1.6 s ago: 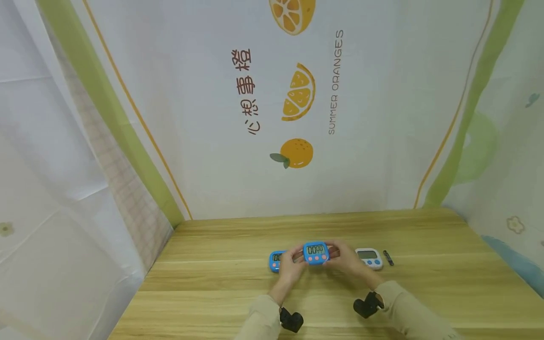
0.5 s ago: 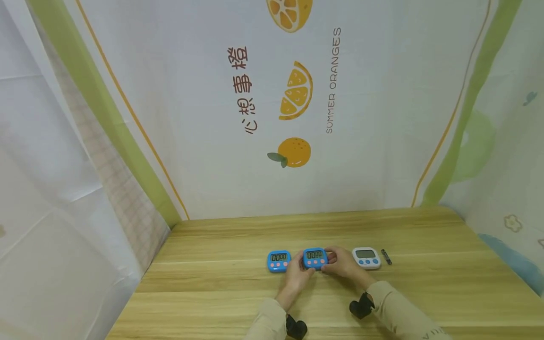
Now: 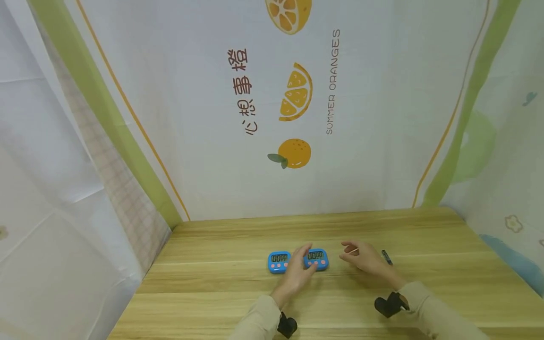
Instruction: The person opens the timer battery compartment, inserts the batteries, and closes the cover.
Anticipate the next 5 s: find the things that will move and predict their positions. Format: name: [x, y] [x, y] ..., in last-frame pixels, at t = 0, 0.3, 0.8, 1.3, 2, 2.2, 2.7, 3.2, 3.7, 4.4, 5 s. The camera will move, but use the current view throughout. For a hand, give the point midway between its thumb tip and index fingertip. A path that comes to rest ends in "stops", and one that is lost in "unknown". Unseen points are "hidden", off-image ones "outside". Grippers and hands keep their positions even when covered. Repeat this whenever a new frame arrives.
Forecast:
white digital timer: [367, 259] [367, 259] [367, 259] [367, 258] [362, 268] [362, 270] [359, 262] [342, 251] [329, 251] [323, 251] [319, 255]
left hand: [311, 254] [331, 256] [353, 260] [355, 259] [352, 269] [351, 273] [347, 264] [329, 253] [314, 255] [312, 256] [309, 249]
right hand: [338, 250] [360, 243] [370, 253] [368, 260] [365, 270] [365, 272] [362, 263] [349, 253] [336, 252] [332, 252] [324, 250]

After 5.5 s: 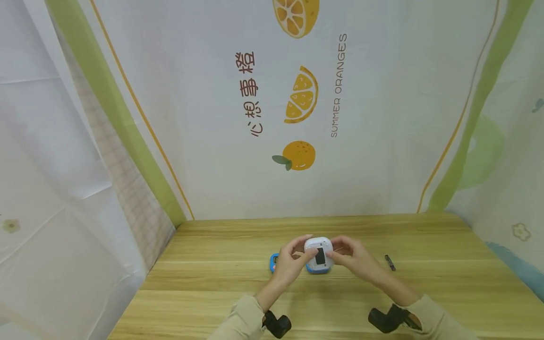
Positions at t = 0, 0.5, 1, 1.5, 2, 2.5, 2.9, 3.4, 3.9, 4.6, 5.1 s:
white battery cover: [329, 253] [329, 249] [329, 251] [331, 253] [334, 254] [333, 257] [332, 262] [335, 264] [339, 260] [349, 278] [351, 281]
left hand: [311, 245] [310, 243] [310, 245] [311, 246] [313, 245] [310, 248] [308, 253] [311, 255] [305, 254] stops
right hand: [323, 251] [324, 242] [322, 243] [322, 246] [324, 245] [322, 249] [323, 253] [329, 257] [335, 253] [344, 269] [346, 274]

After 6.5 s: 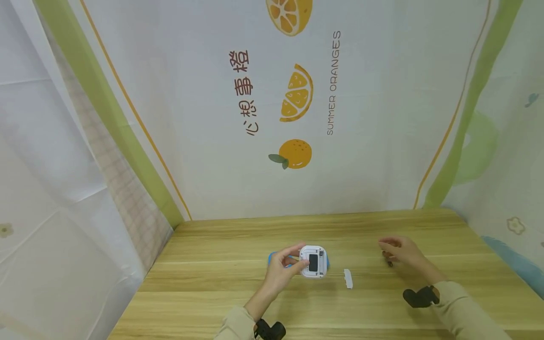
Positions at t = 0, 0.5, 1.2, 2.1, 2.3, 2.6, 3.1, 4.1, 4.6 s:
small black battery: [388, 260] [388, 260] [387, 259] [381, 253] [373, 248] [363, 244] [339, 245] [314, 253] [315, 253]
right hand: [377, 244] [386, 253] [381, 258] [374, 251] [367, 247] [357, 241] [333, 243] [313, 257] [314, 259]

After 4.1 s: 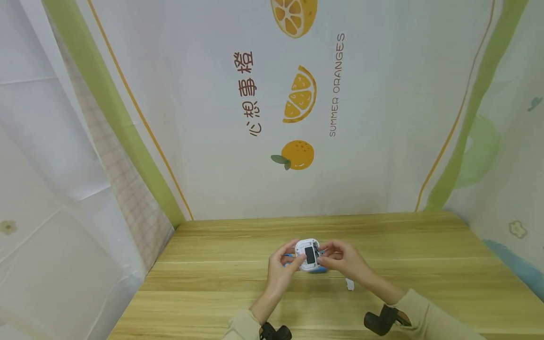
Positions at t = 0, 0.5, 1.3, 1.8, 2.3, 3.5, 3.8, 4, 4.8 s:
right hand: [315, 257] [316, 260] [314, 256] [313, 258] [312, 256] [318, 254] [332, 252] [339, 258] [344, 279]

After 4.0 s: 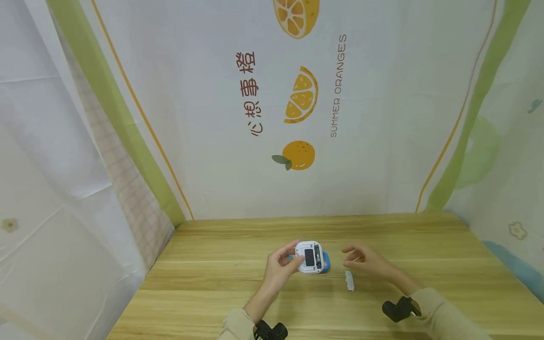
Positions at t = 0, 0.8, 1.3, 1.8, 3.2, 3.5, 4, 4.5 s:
white battery cover: [349, 280] [350, 281] [352, 279] [355, 278] [325, 257] stops
right hand: [340, 258] [345, 279] [345, 280] [347, 273] [318, 250] [316, 251] stops

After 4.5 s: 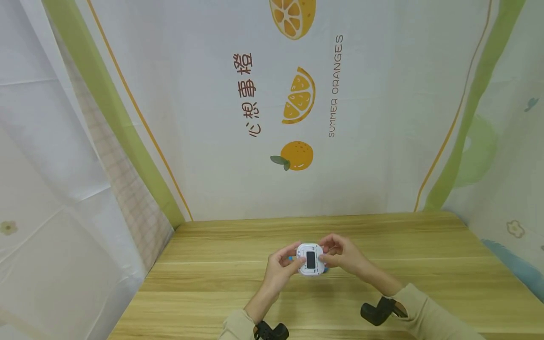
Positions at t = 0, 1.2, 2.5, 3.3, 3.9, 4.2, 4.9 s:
white digital timer: [310, 259] [308, 257] [309, 254] [315, 251] [314, 255] [316, 256] [334, 249]
left hand: [299, 251] [297, 250] [294, 252] [297, 254] [303, 254] [303, 255] [323, 250]
right hand: [315, 254] [313, 257] [314, 256] [319, 249] [319, 260] [320, 257] [338, 251]

